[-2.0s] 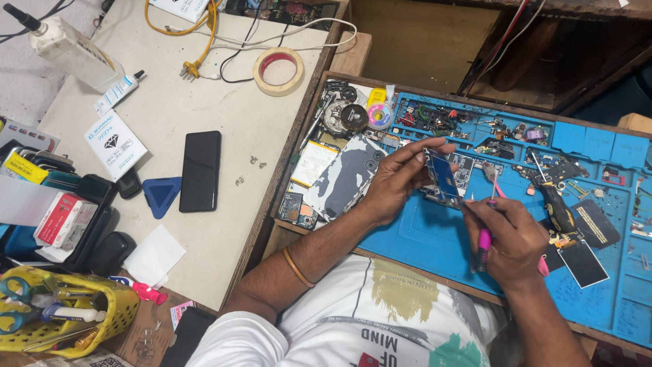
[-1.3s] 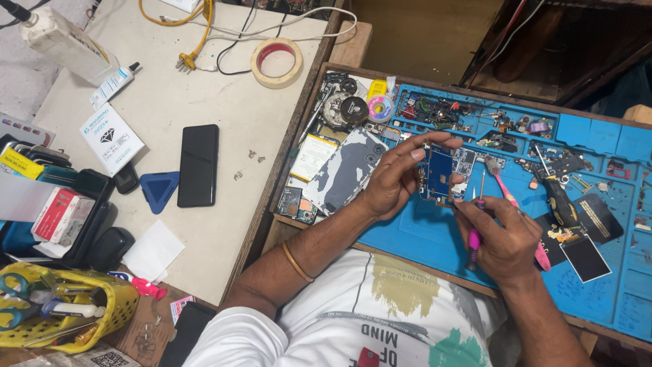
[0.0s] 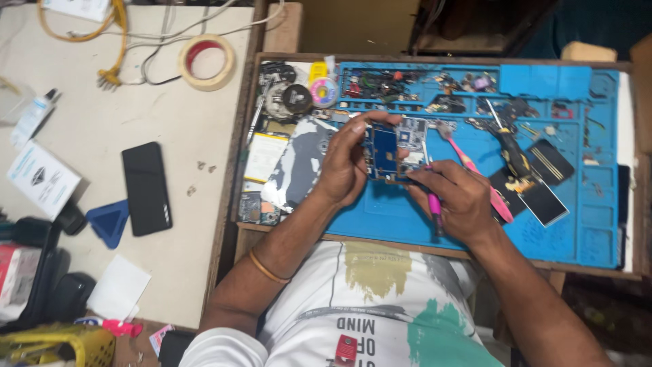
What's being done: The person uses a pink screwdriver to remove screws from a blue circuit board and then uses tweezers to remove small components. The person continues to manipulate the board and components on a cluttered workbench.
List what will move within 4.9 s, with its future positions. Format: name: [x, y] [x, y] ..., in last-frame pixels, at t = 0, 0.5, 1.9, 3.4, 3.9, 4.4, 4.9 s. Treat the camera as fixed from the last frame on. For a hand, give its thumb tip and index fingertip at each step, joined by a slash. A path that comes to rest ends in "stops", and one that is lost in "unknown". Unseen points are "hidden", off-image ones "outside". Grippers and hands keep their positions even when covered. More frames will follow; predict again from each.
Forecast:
blue circuit board: [384, 151] [387, 152] [369, 146] [366, 147] [373, 143] [363, 148] [364, 146]
pink and black screwdriver: [434, 202] [439, 204] [478, 132] [420, 215] [430, 202] [416, 205] [382, 206]
left hand: [361, 124]/[385, 114] [368, 130]/[388, 109] [348, 120]/[375, 112] [344, 118]/[371, 110] [356, 125]/[368, 109] [346, 124]/[366, 115] [350, 123]/[366, 116]
right hand: [408, 190]/[413, 173] [408, 195]/[414, 176] [465, 126]/[466, 96] [405, 197]/[398, 176] [409, 176]/[403, 160] [401, 185]/[400, 170] [458, 123]/[453, 115]

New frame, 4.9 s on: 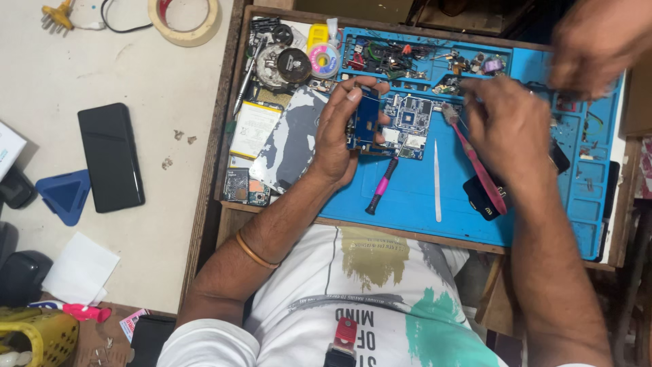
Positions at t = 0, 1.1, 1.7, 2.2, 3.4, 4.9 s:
bunch of small electronic components: hidden hidden [543, 61] hidden hidden [490, 84]
right hand: [468, 98]/[464, 88] [473, 84]/[481, 71] [533, 70]/[534, 57] [485, 71]/[488, 63] [490, 58]/[499, 52] [528, 60]/[484, 55]

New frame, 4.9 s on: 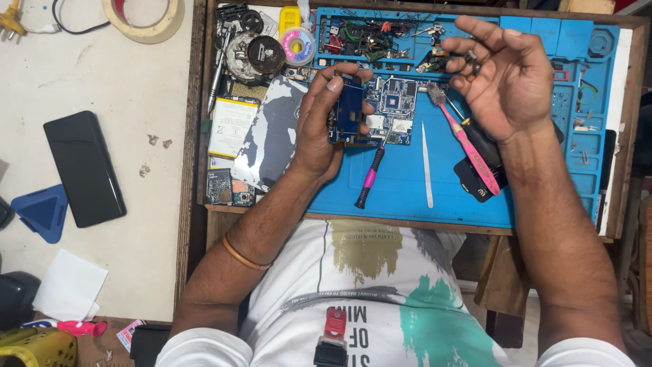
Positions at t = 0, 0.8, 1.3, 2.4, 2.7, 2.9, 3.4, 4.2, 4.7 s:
right hand: [512, 31]/[465, 28] [441, 56]/[445, 49] [457, 40]/[464, 39] [452, 73]/[448, 58] [480, 75]/[474, 57] [464, 78]/[456, 62] [461, 69]/[461, 64] [484, 46]/[481, 47] [469, 37]/[464, 27]

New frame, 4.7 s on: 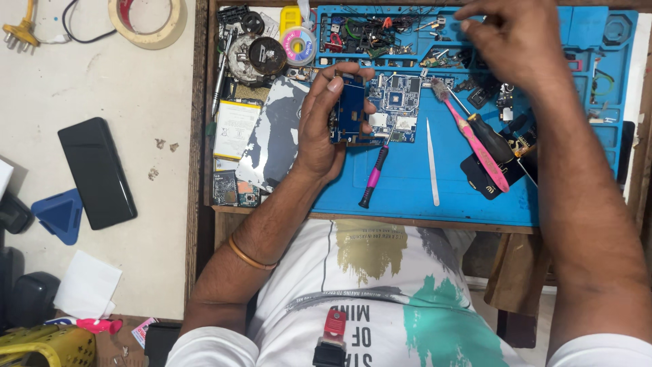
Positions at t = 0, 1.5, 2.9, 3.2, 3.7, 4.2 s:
right hand: [472, 25]/[467, 15] [455, 37]/[459, 31] [491, 52]/[493, 30] [540, 24]/[518, 18] outside [520, 59]/[514, 49]

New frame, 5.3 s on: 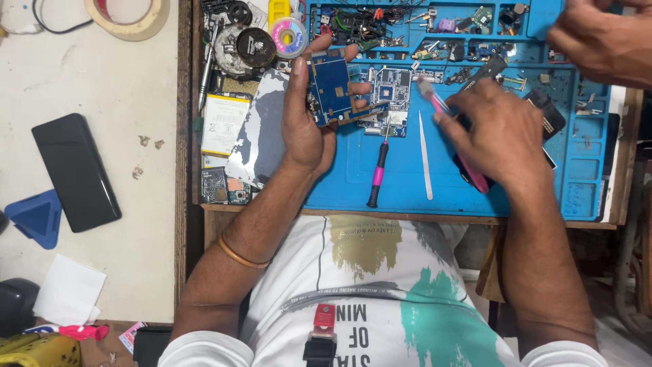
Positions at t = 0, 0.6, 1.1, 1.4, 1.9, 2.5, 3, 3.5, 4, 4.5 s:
pink toothbrush: [454, 136] [469, 132] [485, 129] [498, 126] stops
black and yellow screwdriver: hidden [538, 111] hidden hidden hidden hidden [509, 126] stops
left hand: [294, 64]/[328, 38] [300, 63]/[336, 39] [300, 64]/[337, 41] [300, 64]/[338, 42] [302, 64]/[340, 42] [305, 62]/[342, 41] [304, 62]/[341, 41] [305, 63]/[341, 43] [308, 62]/[344, 43] [311, 61]/[346, 44]
right hand: [440, 120]/[456, 105] [427, 87]/[439, 54] [446, 56]/[436, 47] [437, 48]/[441, 47] [424, 48]/[433, 47] [474, 29]/[470, 18] outside [572, 96]/[544, 75] [507, 80]/[515, 52] [510, 79]/[512, 68]

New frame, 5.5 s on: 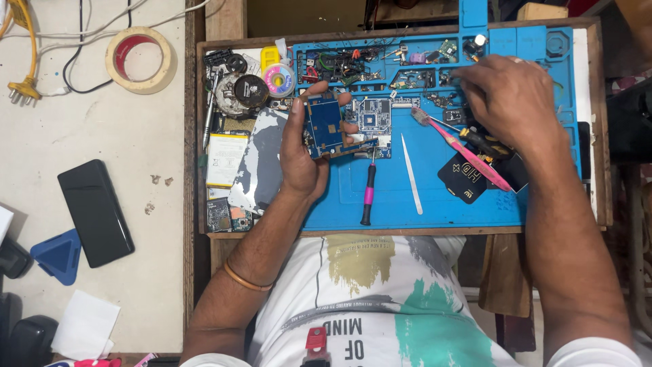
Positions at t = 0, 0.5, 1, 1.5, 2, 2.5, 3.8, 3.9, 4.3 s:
blue circuit board: [326, 125] [328, 128] [328, 127] [329, 127] [338, 132] [356, 149] [353, 141] stops
small black plastic frame part: hidden hidden hidden hidden hidden hidden [454, 117] [445, 120] [429, 136]
left hand: [292, 103]/[325, 86] [294, 104]/[327, 88] [295, 104]/[327, 87] [297, 105]/[328, 87] [304, 104]/[344, 90] [325, 114]/[372, 114] [320, 111]/[360, 103] stops
right hand: [462, 85]/[465, 79] [470, 69]/[466, 68] [511, 54]/[504, 50] [461, 104]/[460, 91] [469, 103]/[476, 95] [437, 91]/[444, 76] [457, 116]/[459, 104] [448, 121]/[445, 112] [485, 96]/[490, 91]

